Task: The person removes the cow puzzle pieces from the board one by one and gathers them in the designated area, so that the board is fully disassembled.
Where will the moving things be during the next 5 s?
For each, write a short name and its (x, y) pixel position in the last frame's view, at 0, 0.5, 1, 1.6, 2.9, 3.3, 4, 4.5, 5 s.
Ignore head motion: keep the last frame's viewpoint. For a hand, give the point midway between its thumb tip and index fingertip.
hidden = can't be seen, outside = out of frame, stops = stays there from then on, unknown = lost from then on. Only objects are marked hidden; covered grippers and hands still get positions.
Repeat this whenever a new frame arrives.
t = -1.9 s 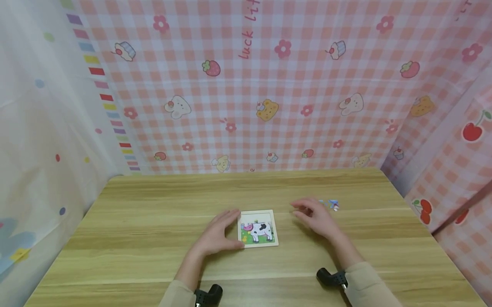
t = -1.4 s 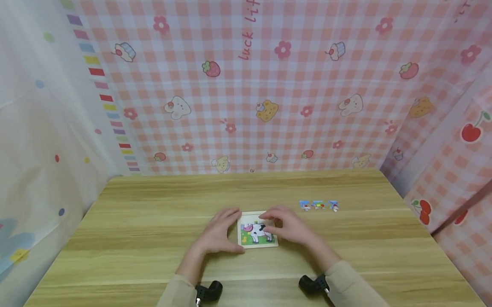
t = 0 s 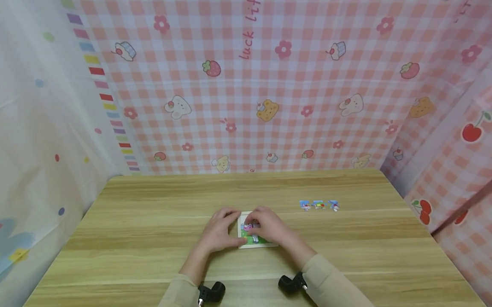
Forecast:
pink cow head puzzle piece: (247, 228) (247, 227) (247, 227) (247, 226) (273, 219) (287, 220) (309, 216) stops
right hand: (245, 225) (244, 224) (244, 224) (245, 223) (269, 215) (283, 215) (303, 212) stops

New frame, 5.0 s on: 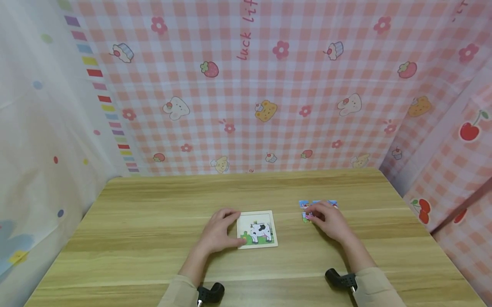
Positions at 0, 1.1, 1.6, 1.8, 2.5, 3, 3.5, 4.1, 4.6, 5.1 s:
right hand: (302, 212) (297, 211) (271, 220) (263, 221) (253, 226) (252, 226) (252, 226) (253, 225) (252, 223) (250, 221)

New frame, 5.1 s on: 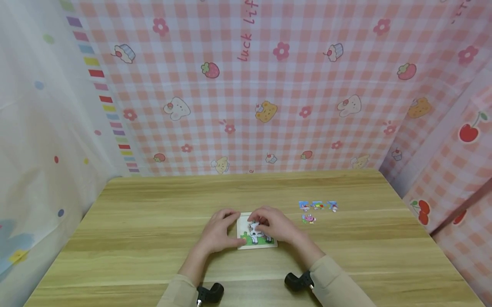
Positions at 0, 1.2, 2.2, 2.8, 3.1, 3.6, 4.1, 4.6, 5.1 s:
white cow body puzzle piece: (254, 227) (282, 222) (323, 220) (323, 219) (323, 219) (322, 220) (321, 219) (322, 219) hidden
right hand: (250, 221) (277, 213) (317, 210) (317, 210) (318, 209) (318, 209) (314, 216) (315, 214) (294, 214)

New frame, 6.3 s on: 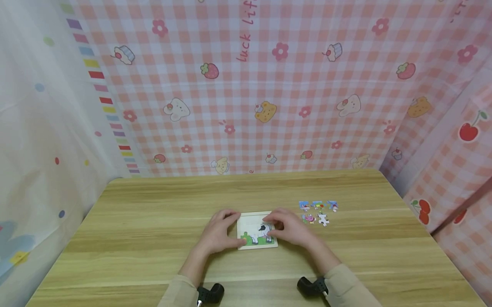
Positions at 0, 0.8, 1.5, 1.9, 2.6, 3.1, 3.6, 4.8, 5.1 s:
black-spotted cow rump puzzle piece: (265, 228) (265, 228) (265, 227) (265, 227) (266, 228) (266, 227) (274, 221) (334, 217) (338, 218)
right hand: (263, 225) (262, 227) (261, 225) (262, 224) (262, 224) (263, 224) (270, 218) (329, 210) (332, 211)

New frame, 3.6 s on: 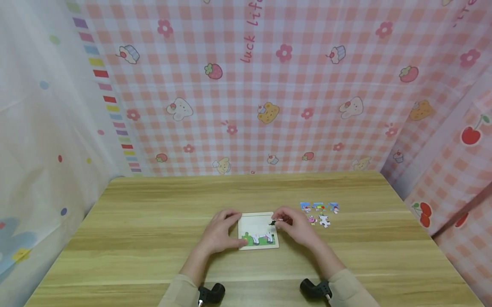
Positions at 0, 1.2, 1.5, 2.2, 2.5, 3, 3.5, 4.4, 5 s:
black-spotted cow rump puzzle piece: (275, 222) (335, 219) stops
right hand: (272, 219) (331, 212) (333, 213) (332, 213) (331, 213) (332, 211) (330, 208) (276, 222) (250, 230)

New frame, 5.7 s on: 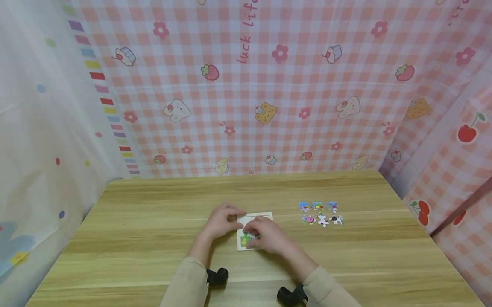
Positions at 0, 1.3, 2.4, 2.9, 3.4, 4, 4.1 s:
green puzzle piece with yellow flower: (245, 240) (245, 240) (245, 239) (245, 239) (246, 239) (259, 233) (263, 233)
right hand: (244, 235) (245, 235) (245, 235) (244, 233) (246, 230) (258, 224) (262, 224)

